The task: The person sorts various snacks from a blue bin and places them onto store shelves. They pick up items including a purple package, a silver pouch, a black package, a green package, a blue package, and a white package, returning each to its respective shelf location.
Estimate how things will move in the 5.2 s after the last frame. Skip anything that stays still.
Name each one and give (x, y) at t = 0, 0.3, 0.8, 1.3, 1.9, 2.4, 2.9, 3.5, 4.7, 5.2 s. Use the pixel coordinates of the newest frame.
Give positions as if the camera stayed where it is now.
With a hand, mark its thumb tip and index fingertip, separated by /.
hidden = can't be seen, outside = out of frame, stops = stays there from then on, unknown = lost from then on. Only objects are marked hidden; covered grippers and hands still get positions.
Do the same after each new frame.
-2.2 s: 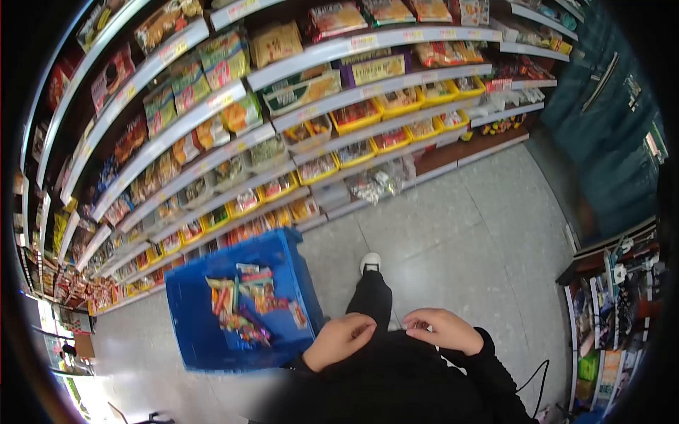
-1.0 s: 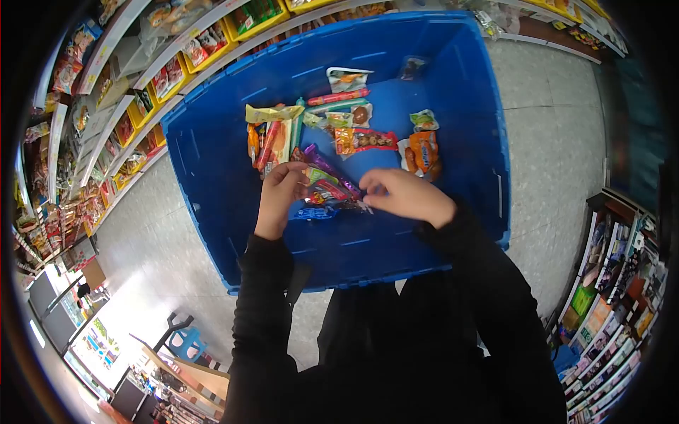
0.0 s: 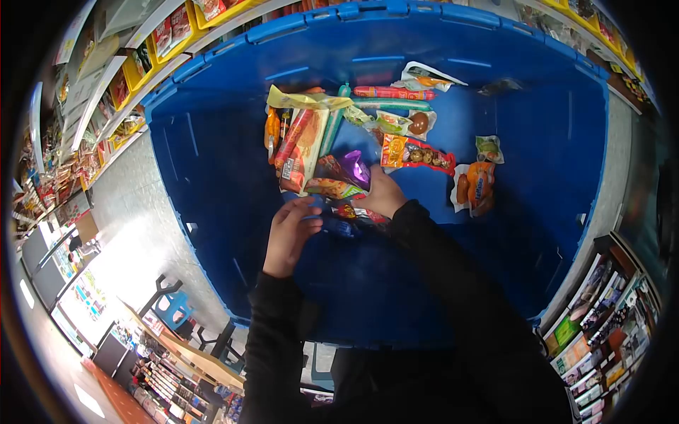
purple cookie pack: (355, 167) (383, 148) (448, 161) (421, 181) (448, 187) (400, 180) (400, 165) (410, 163) hidden hidden
silver and red pouch: (359, 213) (374, 204) (399, 259) (398, 256) (408, 268) (410, 246) (402, 217) (410, 215) outside outside
silver and red pouch: hidden hidden hidden hidden hidden hidden hidden hidden (526, 405) (490, 419)
black snack packet: (331, 166) (353, 140) (385, 142) (389, 165) (382, 177) hidden hidden hidden hidden hidden
green and orange snack packet: (333, 189) (353, 173) (390, 192) (374, 201) (387, 227) hidden hidden hidden (431, 420) (438, 422)
left hand: (304, 204)/(312, 199) (304, 204)/(311, 199) (365, 256)/(359, 198) (380, 220)/(378, 196) (348, 250)/(315, 168) (397, 225)/(368, 164) (395, 200)/(380, 193) (406, 212)/(400, 203) outside/(388, 415) outside/(424, 414)
right hand: (355, 203)/(370, 179) (375, 193)/(391, 150) (424, 245)/(416, 175) (400, 241)/(394, 195) (419, 250)/(418, 182) (397, 218)/(395, 183) (399, 196)/(402, 169) (407, 192)/(416, 156) unknown

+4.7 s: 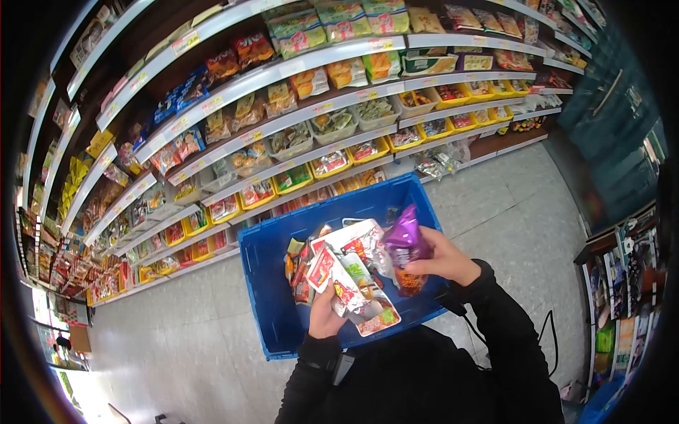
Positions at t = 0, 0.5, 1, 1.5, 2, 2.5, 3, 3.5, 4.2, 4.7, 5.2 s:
purple cookie pack: (406, 249) (403, 268) (456, 241) (547, 231) (621, 209) (626, 203) (586, 124) (576, 98) (565, 56) (557, 47) (559, 44)
silver and red pouch: (337, 280) (346, 284) (329, 271) (465, 254) (567, 239) (576, 214) (544, 129) (542, 88) (546, 66) (543, 56) (537, 47)
silver and red pouch: (363, 242) (361, 253) (348, 241) (489, 229) (572, 225) (579, 204) (549, 124) (548, 89) (549, 70) (549, 59) (544, 52)
black snack packet: hidden hidden (321, 205) (480, 193) (566, 193) (573, 172) (534, 94) (534, 64) (532, 43) (534, 38) (529, 30)
green and orange snack packet: (371, 302) (382, 313) (362, 319) (480, 308) (580, 280) (588, 248) (561, 155) (558, 111) (563, 86) (559, 78) (551, 66)
left hand: (328, 281)/(337, 268) (336, 282)/(349, 269) (322, 267)/(338, 251) (463, 250)/(480, 240) (571, 235)/(571, 223) (582, 205)/(576, 201) (545, 123)/(538, 116) (543, 83)/(535, 80) (546, 61)/(537, 57) (542, 53)/(539, 52) (536, 43)/(531, 41)
right hand: (408, 270)/(393, 235) (402, 288)/(390, 255) (467, 227)/(450, 218) (556, 225)/(542, 212) (618, 225)/(612, 192) (624, 215)/(618, 196) (590, 134)/(580, 113) (584, 93)/(568, 94) (568, 63)/(561, 56) (557, 53)/(552, 46) (566, 50)/(559, 41)

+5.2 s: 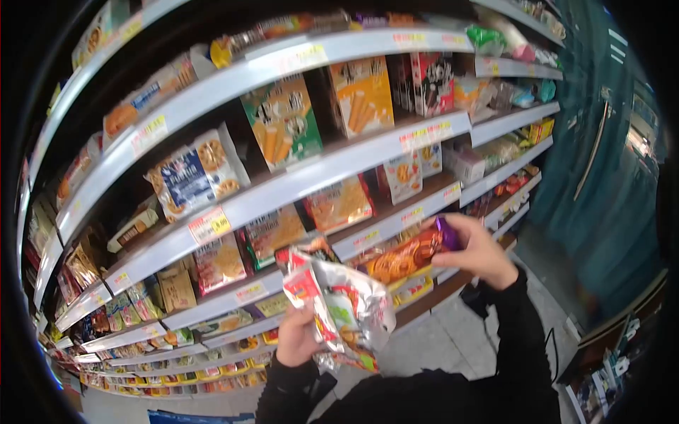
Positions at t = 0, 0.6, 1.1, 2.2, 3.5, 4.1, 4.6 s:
purple cookie pack: (408, 254) (403, 211) (461, 65) (424, 17) (436, 15) hidden hidden
silver and red pouch: (318, 310) (292, 278) (367, 123) (420, 25) (440, 149) (333, 293) (301, 337)
silver and red pouch: (359, 299) (343, 286) (434, 122) (449, 34) (480, 120) (361, 266) (320, 310)
black snack packet: (311, 253) (284, 218) (353, 40) outside (401, 94) (306, 255) (278, 303)
green and orange snack packet: (352, 352) (326, 310) (412, 146) (441, 43) (477, 157) (368, 319) (337, 366)
left hand: (311, 305)/(318, 285) (286, 268)/(292, 232) (364, 104)/(349, 86) (417, 11)/(402, 5) (435, 141)/(415, 129) (326, 293)/(328, 284) (293, 335)/(303, 326)
right hand: (435, 265)/(425, 227) (466, 217)/(461, 192) (514, 78)/(504, 62) (455, 20)/(448, 8) (535, 137)/(482, 103) (365, 305)/(362, 271) (325, 330)/(324, 315)

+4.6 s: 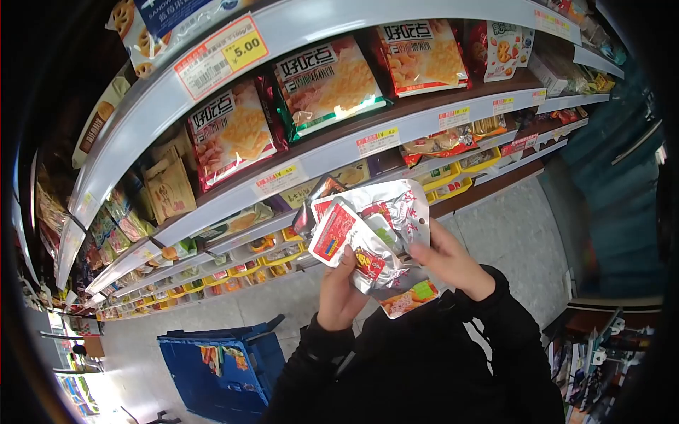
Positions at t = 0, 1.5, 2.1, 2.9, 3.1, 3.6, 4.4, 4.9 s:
silver and red pouch: (355, 249) (392, 287) (391, 282) (383, 274) (387, 275) (394, 281) (345, 337) (241, 360)
silver and red pouch: (393, 212) (411, 252) (417, 250) (415, 243) (417, 243) (424, 255) (364, 307) (222, 358)
black snack packet: (321, 196) (369, 232) (389, 219) (391, 211) (388, 211) (395, 221) (326, 293) (220, 337)
green and orange snack packet: (406, 295) (422, 318) (427, 313) (428, 307) (431, 307) (431, 315) (380, 362) (262, 389)
left hand: (346, 248)/(357, 231) (381, 282)/(391, 263) (385, 278)/(394, 261) (374, 274)/(388, 255) (381, 274)/(394, 254) (388, 278)/(396, 259) (341, 335)/(346, 318) (231, 370)/(238, 357)
right hand: (408, 248)/(400, 220) (422, 235)/(399, 246) (413, 248)/(407, 234) (420, 235)/(410, 227) (427, 232)/(415, 226) (439, 284)/(448, 233) (372, 340)/(377, 334) (254, 365)/(258, 364)

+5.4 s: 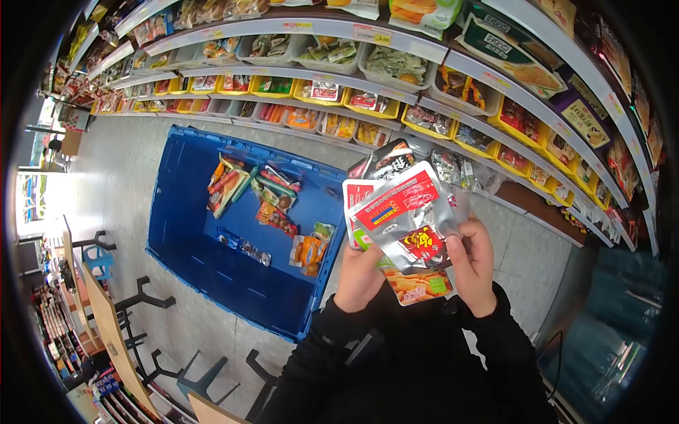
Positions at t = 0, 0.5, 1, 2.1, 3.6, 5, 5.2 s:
silver and red pouch: (408, 223) (422, 227) (356, 239) (278, 218) (318, 230) (394, 121) (377, 112)
silver and red pouch: (358, 199) (362, 207) (306, 216) (247, 216) (282, 229) (423, 145) (409, 140)
black snack packet: (386, 162) (384, 168) (330, 178) (252, 190) (280, 198) (416, 125) (402, 123)
green and orange snack packet: (414, 282) (424, 286) (366, 299) (288, 264) (322, 296) (409, 164) (395, 156)
left hand: (382, 242)/(381, 219) (389, 249)/(387, 227) (328, 254)/(327, 238) (263, 234)/(267, 227) (306, 255)/(304, 239) (409, 153)/(408, 149) (396, 150)/(397, 145)
right hand: (449, 242)/(451, 241) (458, 238)/(461, 241) (397, 250)/(401, 253) (307, 231)/(313, 229) (344, 254)/(353, 226) (409, 131)/(404, 128) (389, 109)/(384, 106)

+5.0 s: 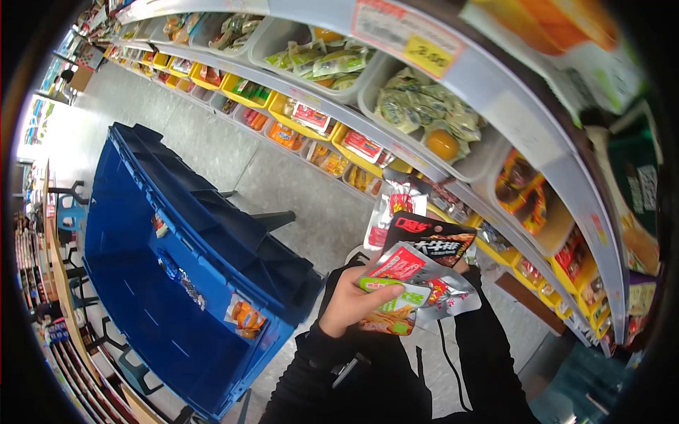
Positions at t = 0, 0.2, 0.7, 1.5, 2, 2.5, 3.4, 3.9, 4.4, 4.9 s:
silver and red pouch: (396, 207) (377, 174) (373, 148) (381, 154) (369, 147) stops
silver and red pouch: (426, 281) (407, 264) (395, 290) (387, 320) (388, 327) (391, 366) outside outside outside outside
black snack packet: (430, 240) (407, 227) (398, 260) (397, 291) (395, 299) (405, 333) outside outside outside outside
green and orange snack packet: (390, 307) (374, 286) (365, 303) (360, 330) (358, 337) (357, 374) outside outside outside outside
left hand: (398, 290)/(400, 278) (379, 277)/(385, 264) (371, 300)/(374, 291) (365, 329)/(378, 316) (364, 337)/(373, 325) (365, 372)/(371, 358) outside (139, 421)/(147, 406) outside outside
right hand: (414, 228)/(408, 216) (397, 172)/(390, 164) (385, 152)/(395, 142) (390, 171)/(411, 170) (385, 164)/(398, 143) (399, 234)/(403, 214) outside outside outside outside

